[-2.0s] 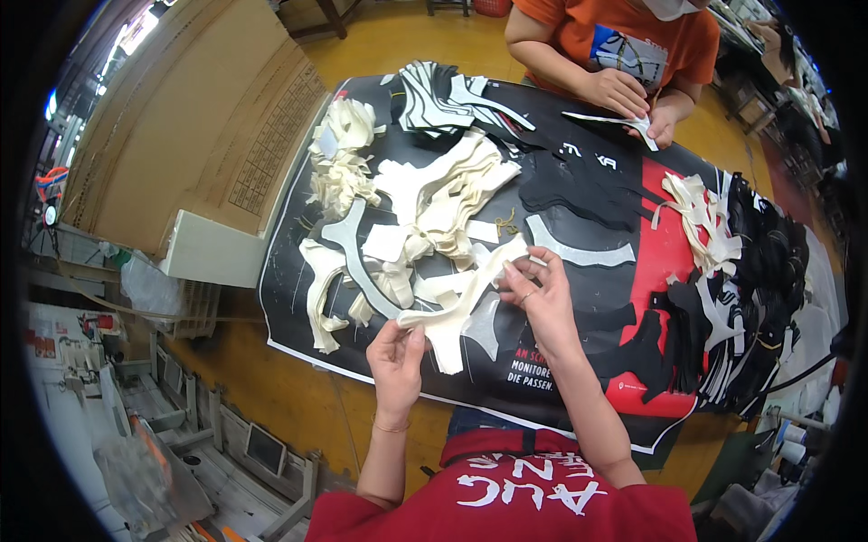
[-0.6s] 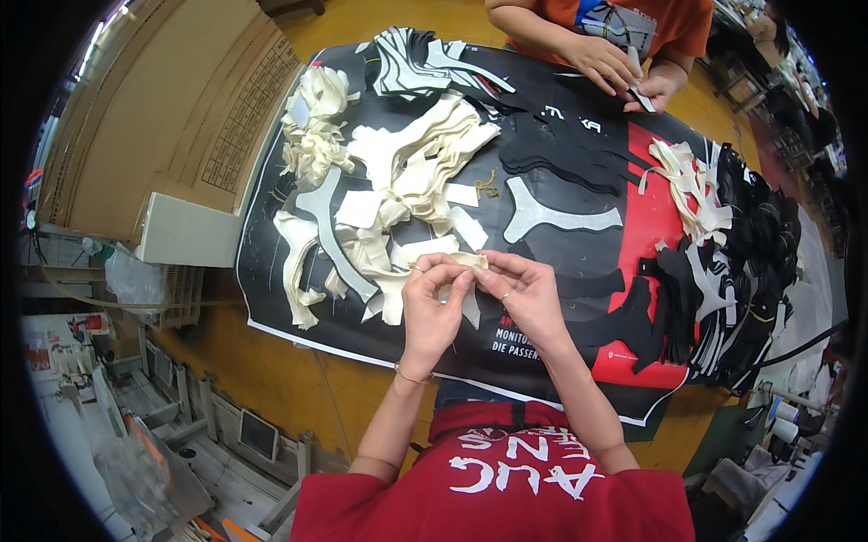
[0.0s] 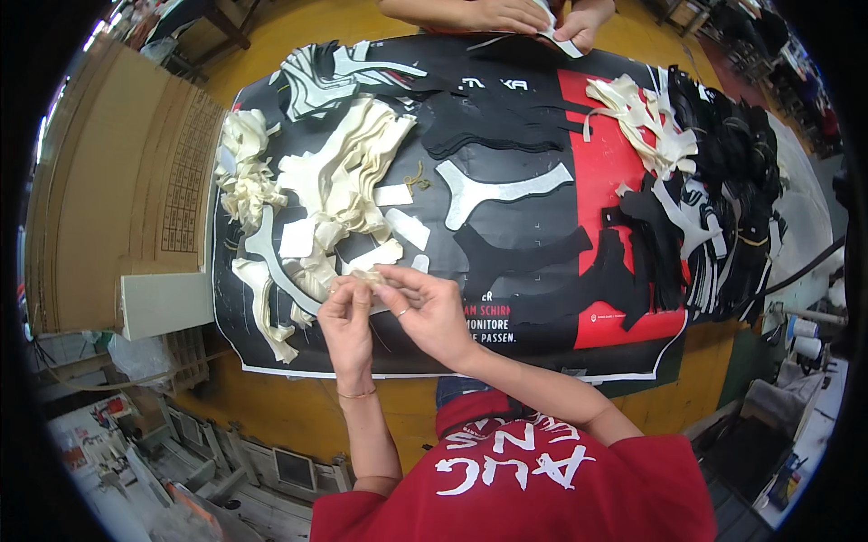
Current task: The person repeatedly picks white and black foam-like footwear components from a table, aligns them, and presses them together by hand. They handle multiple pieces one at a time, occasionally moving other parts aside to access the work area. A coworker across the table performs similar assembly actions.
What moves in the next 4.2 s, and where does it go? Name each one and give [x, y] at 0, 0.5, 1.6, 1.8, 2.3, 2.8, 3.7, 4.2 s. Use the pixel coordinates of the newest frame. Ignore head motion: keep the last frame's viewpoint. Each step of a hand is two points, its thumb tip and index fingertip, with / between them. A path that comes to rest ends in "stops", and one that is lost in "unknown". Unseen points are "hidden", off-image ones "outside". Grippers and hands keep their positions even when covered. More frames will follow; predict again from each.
cream Y-shaped backing sheet: [364, 274] [369, 269] [365, 275] [356, 272] [328, 292] [351, 292] stops
thin white Y-shaped piece: [364, 276] [369, 272] [362, 276] [344, 273] [285, 302] [220, 348] [502, 281] [606, 309]
left hand: [366, 285]/[375, 286] [384, 292]/[380, 280] [347, 275]/[353, 271] [315, 277]/[323, 266] [226, 325]/[228, 308] [165, 416]/[157, 402] [486, 353]/[478, 322] [561, 370]/[559, 345]
right hand: [379, 291]/[376, 269] [385, 272]/[376, 264] [378, 278]/[369, 253] [385, 267]/[378, 246] [424, 245]/[421, 228] [436, 241]/[443, 216] [536, 271]/[505, 258] [634, 299]/[607, 270]

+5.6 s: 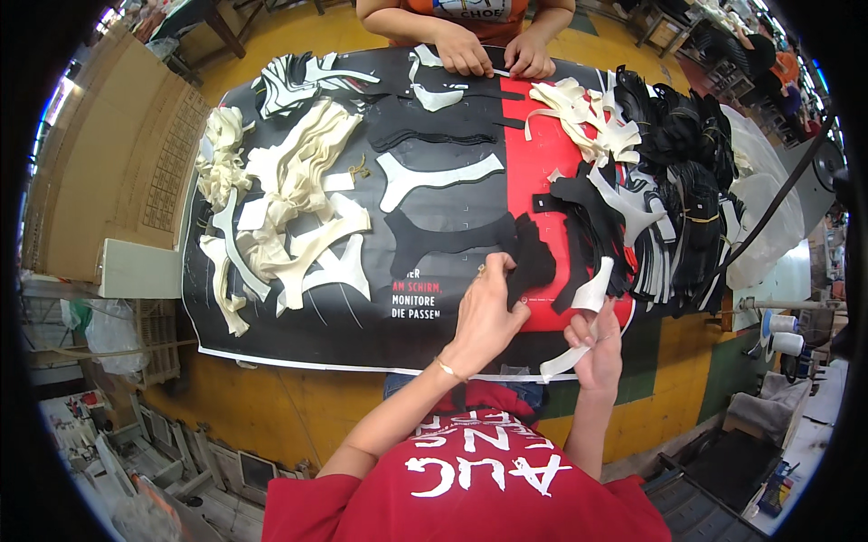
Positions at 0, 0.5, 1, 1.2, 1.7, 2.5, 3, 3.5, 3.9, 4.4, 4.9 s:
thin white Y-shaped piece: [591, 295] [545, 291] [579, 310] [530, 317] [491, 243] [559, 256] [593, 276] [559, 284] [555, 277] [549, 275] [522, 275]
white Y-shaped piece with black backing: [403, 180] [403, 180] [403, 180] [403, 180] [403, 180] [403, 180] [403, 180] [447, 168] [431, 97] [241, 212] [234, 220]
stack of black Y-shaped pieces: [530, 260] [504, 271] [516, 319] [496, 323] [472, 264] [485, 267] [475, 229] [463, 230] stops
black Y-shaped piece: [414, 241] [414, 241] [414, 241] [414, 241] [436, 194] [417, 205] stops
left hand: [519, 300]/[505, 264] [537, 328]/[501, 291] [445, 290]/[448, 265] [460, 264]/[465, 236] [452, 224]/[449, 201] [497, 305]/[483, 239] [491, 240]/[478, 198] [450, 185]/[443, 157] [433, 133]/[418, 114] [275, 225]/[266, 198] [223, 246]/[210, 219]
right hand: [607, 303]/[591, 290] [516, 306]/[532, 267] [556, 351]/[546, 297] [537, 351]/[507, 313] [499, 271]/[474, 239] [539, 268]/[553, 238] [577, 281]/[583, 266] [541, 287]/[552, 266] [539, 280]/[547, 262] [533, 281]/[537, 263] [506, 280]/[513, 257]

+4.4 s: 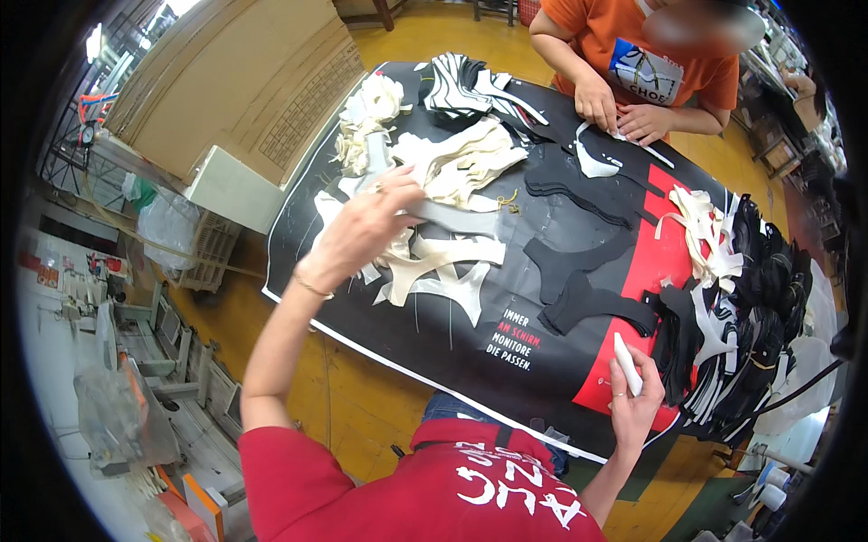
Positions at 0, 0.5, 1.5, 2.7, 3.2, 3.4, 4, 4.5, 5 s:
thin white Y-shaped piece: [628, 366] [610, 358] [622, 364] [610, 351] [563, 367] [564, 370] [564, 411] [593, 303] [620, 312]
white Y-shaped piece with black backing: [387, 192] [362, 191] [359, 181] [369, 183] stops
black Y-shaped piece: [555, 264] [555, 264] [555, 264] [555, 264] [555, 264] [555, 264] [555, 264] [559, 234] [544, 217]
left hand: [414, 220]/[421, 192] [340, 210]/[338, 179] [342, 185]/[361, 186] [465, 277]/[452, 234] [560, 348]/[561, 344] [555, 353]/[558, 348] [537, 420]/[549, 420] [535, 258]/[553, 225] [564, 327]/[570, 288]
right hand: [614, 365]/[622, 351] [596, 357]/[609, 340] [610, 360]/[620, 344] [607, 356]/[602, 330] [558, 382]/[558, 376] [558, 387]/[561, 376] [550, 429]/[542, 407] [600, 294]/[601, 287] [628, 302]/[621, 293]

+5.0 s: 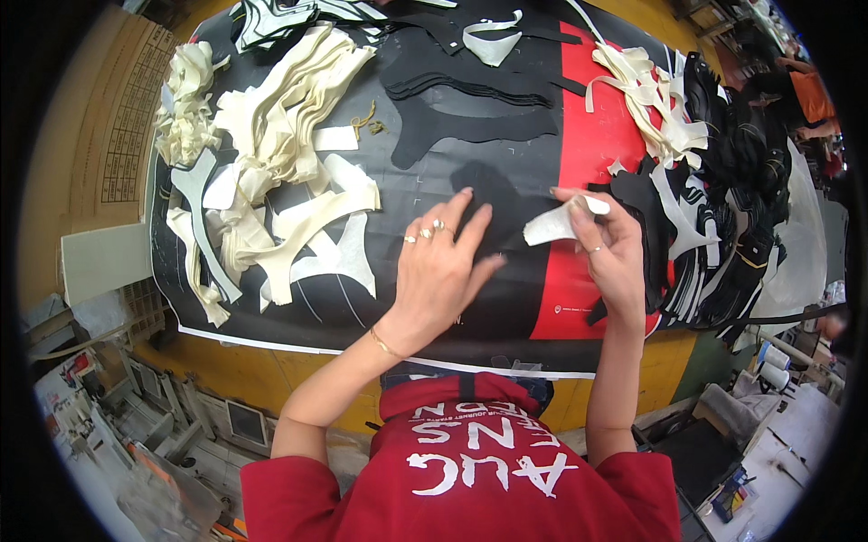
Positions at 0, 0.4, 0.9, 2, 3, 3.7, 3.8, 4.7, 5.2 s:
thin white Y-shaped piece: [563, 221] [566, 240] [521, 311] [490, 276] [492, 273] [497, 286] [500, 278] [499, 288] [496, 290]
stack of black Y-shaped pieces: [496, 203] [489, 184] stops
black Y-shaped piece: hidden [486, 213] [491, 286] [484, 272] stops
left hand: [493, 254]/[486, 206] [467, 219]/[460, 193] [459, 325]/[455, 304] [454, 326]/[461, 302] [452, 325]/[455, 300] [450, 332]/[463, 318] [449, 332]/[463, 318] [452, 332]/[459, 312] [454, 334]/[459, 312]
right hand: [571, 209]/[557, 195] [575, 230]/[564, 218] [529, 309]/[526, 297] [500, 267]/[499, 256] [498, 253]/[508, 254] [506, 286]/[497, 263] [505, 286]/[496, 268] [504, 289]/[498, 279] [507, 291]/[500, 278]

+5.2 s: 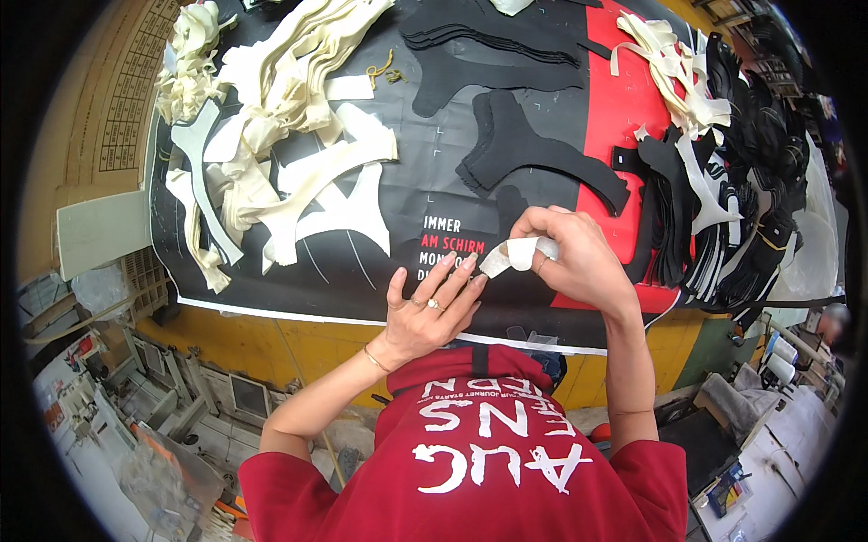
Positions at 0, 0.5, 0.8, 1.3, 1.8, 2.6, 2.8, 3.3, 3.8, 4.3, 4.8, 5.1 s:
thin white Y-shaped piece: [517, 253] [515, 253] [514, 241] [515, 245] [533, 250] [520, 239] [518, 237] [515, 234] [516, 230] [517, 229] [512, 223] [527, 222]
black Y-shaped piece: [511, 232] [511, 232] [511, 232] [511, 232] [511, 232] [511, 232] [511, 232] [511, 232] [511, 232] [511, 232] [514, 227] [529, 225]
left hand: [468, 301]/[475, 277] [476, 304]/[479, 274] [476, 303]/[478, 272] [473, 302]/[478, 271] [474, 308]/[479, 274] [474, 304]/[472, 267] [474, 304]/[472, 267] [483, 305]/[482, 262] [480, 304]/[481, 262] [484, 309]/[479, 261] [489, 277]/[499, 242] [520, 284]/[526, 205]
right hand: [528, 255]/[521, 241] [523, 252]/[519, 241] [520, 224]/[523, 210] [523, 223]/[535, 219] [530, 233]/[539, 226] [534, 233]/[524, 226] [537, 231]/[524, 224] [523, 229]/[524, 220] [522, 205]/[536, 207] [519, 206]/[529, 199] [515, 214]/[510, 183] [547, 231]/[564, 189]

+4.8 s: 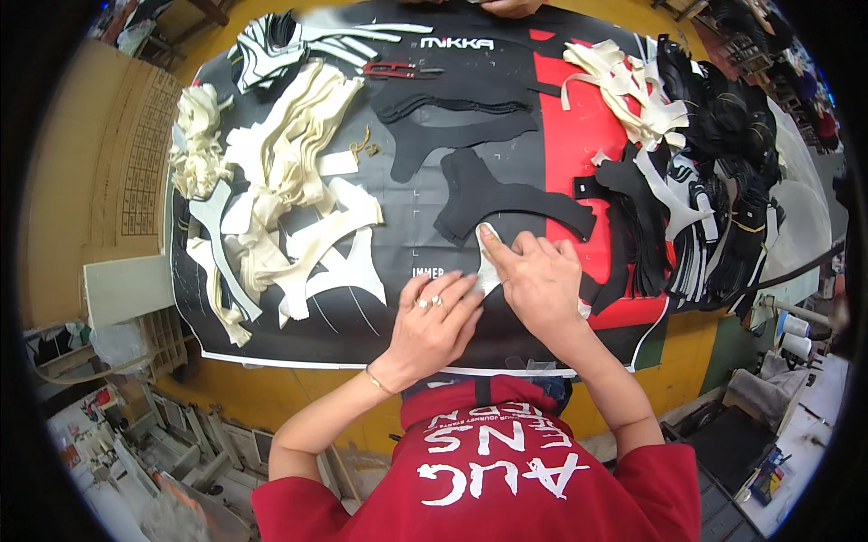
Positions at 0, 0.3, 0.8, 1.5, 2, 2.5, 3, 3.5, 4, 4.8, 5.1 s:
thin white Y-shaped piece: [488, 264] [502, 261] [473, 276] [472, 281] [485, 283] [484, 286] [486, 286] [488, 287] [488, 287] [454, 319] [420, 315]
black Y-shaped piece: [488, 267] [500, 263] [473, 279] [485, 287] [485, 287] [485, 287] [485, 287] [485, 287] [485, 287] [456, 320] [422, 316]
left hand: [480, 315]/[483, 282] [510, 317]/[503, 246] [482, 339]/[482, 271] [479, 348]/[489, 281] [515, 354]/[517, 283] [512, 353]/[514, 282] [546, 348]/[558, 281] [549, 352]/[567, 291] [521, 309]/[493, 239] [512, 377]/[505, 350] [445, 323]/[466, 297]
right hand: [495, 256]/[487, 228] [525, 266]/[537, 225] [520, 291]/[540, 289] [518, 294]/[542, 291] [558, 296]/[575, 277] [568, 284]/[590, 267] [570, 289]/[591, 276] [560, 313]/[581, 281] [532, 307]/[558, 260] [527, 319]/[535, 299] [497, 353]/[510, 329]

